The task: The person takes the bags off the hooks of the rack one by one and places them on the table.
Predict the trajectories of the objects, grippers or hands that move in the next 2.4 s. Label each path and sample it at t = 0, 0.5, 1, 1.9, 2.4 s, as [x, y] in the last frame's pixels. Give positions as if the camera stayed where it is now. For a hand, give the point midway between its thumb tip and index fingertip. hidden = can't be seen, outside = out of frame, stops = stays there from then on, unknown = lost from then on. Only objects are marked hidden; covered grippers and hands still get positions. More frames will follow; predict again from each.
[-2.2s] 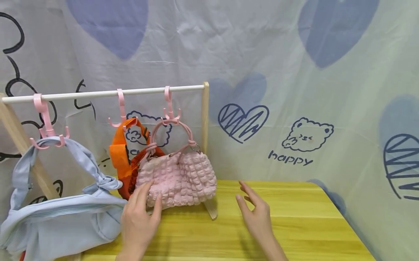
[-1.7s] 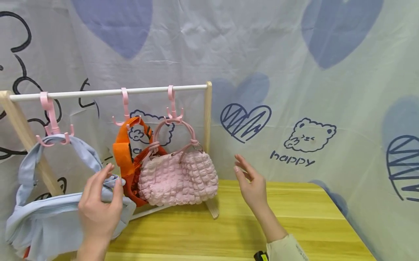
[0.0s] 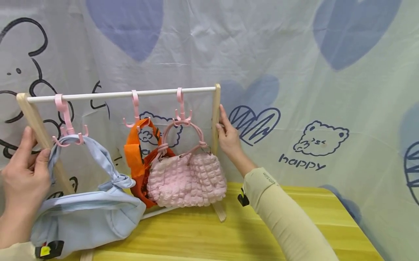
wooden rack with white rails and pink hooks: [126, 94] [127, 94] [136, 93] [165, 92] [167, 91]
light blue fabric bag: [86, 217] [87, 215] [96, 211] [123, 199] [122, 200]
orange bag: [143, 166] [143, 166] [150, 164] [173, 161] [172, 161]
pink puffy handbag: [188, 180] [188, 180] [193, 180] [212, 179] [213, 180]
left hand: [46, 139] [47, 139] [59, 135] [97, 127] [97, 126]
right hand: [217, 115] [217, 117] [223, 117] [245, 119] [245, 118]

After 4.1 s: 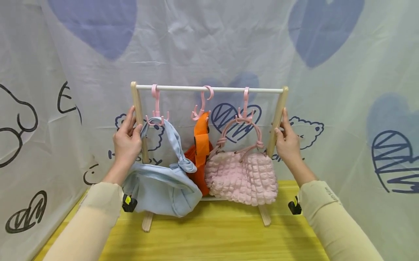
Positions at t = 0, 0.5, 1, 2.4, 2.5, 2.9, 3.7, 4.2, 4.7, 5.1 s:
orange bag: [200, 158] [198, 158] [192, 153] stops
left hand: [140, 116] [139, 115] [140, 110] [158, 92] stops
right hand: [276, 119] [276, 119] [273, 117] [195, 114] [189, 115] [172, 121] [166, 127] [167, 125] [168, 122] [168, 119]

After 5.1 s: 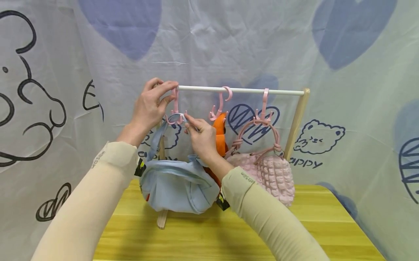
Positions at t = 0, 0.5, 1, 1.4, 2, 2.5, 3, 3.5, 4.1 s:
right hand: [186, 119] [184, 116] [185, 114] [185, 113] [182, 111] [180, 111] [180, 111] [180, 111] [184, 113]

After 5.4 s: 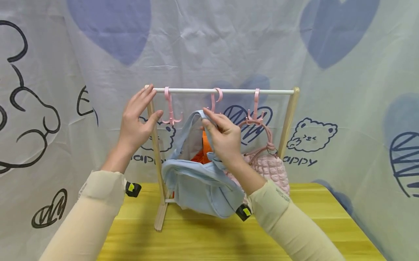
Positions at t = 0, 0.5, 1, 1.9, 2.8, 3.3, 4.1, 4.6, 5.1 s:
light blue fabric bag: [202, 187] [206, 189] [206, 190] [203, 207] [196, 208] [193, 208] [191, 209] [184, 216] [165, 223]
left hand: [161, 103] [164, 134] [175, 156] [178, 175] [171, 176] [171, 176] [172, 176] [162, 183] [145, 189]
right hand: [203, 116] [211, 118] [216, 122] [219, 138] [226, 161] [217, 182] [210, 192] [202, 196] [186, 200]

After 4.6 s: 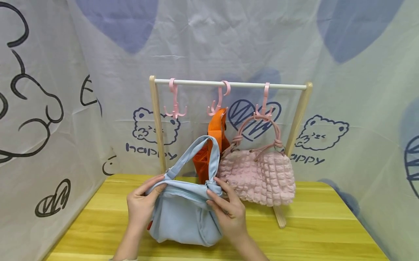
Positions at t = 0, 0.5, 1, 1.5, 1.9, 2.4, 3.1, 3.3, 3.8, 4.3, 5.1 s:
light blue fabric bag: [187, 212] [169, 219] [144, 226] [122, 230] [111, 227] [116, 221] [123, 216] [125, 216] [127, 216] [127, 217] [119, 220]
left hand: [166, 178] [148, 184] [126, 191] [106, 192] [105, 184] [113, 178] [121, 181] [122, 182] [123, 185] [123, 185] [123, 180]
right hand: [206, 193] [190, 197] [170, 199] [152, 199] [147, 197] [152, 193] [155, 193] [155, 193] [155, 196] stops

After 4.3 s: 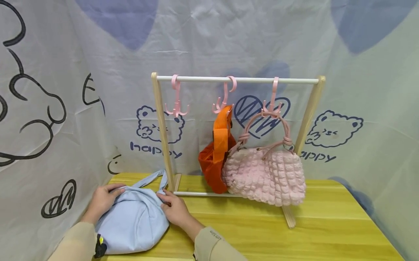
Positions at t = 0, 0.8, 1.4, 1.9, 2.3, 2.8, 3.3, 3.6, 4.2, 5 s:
light blue fabric bag: [130, 220] [121, 225] stops
left hand: [128, 184] [127, 179] [132, 174] [141, 172] [154, 169] [176, 153] [200, 128] [213, 117] [229, 91] [231, 87]
right hand: [161, 195] [163, 197] [172, 195] [187, 192] [200, 187] [220, 175] [242, 148] [245, 134] [240, 119] [231, 117]

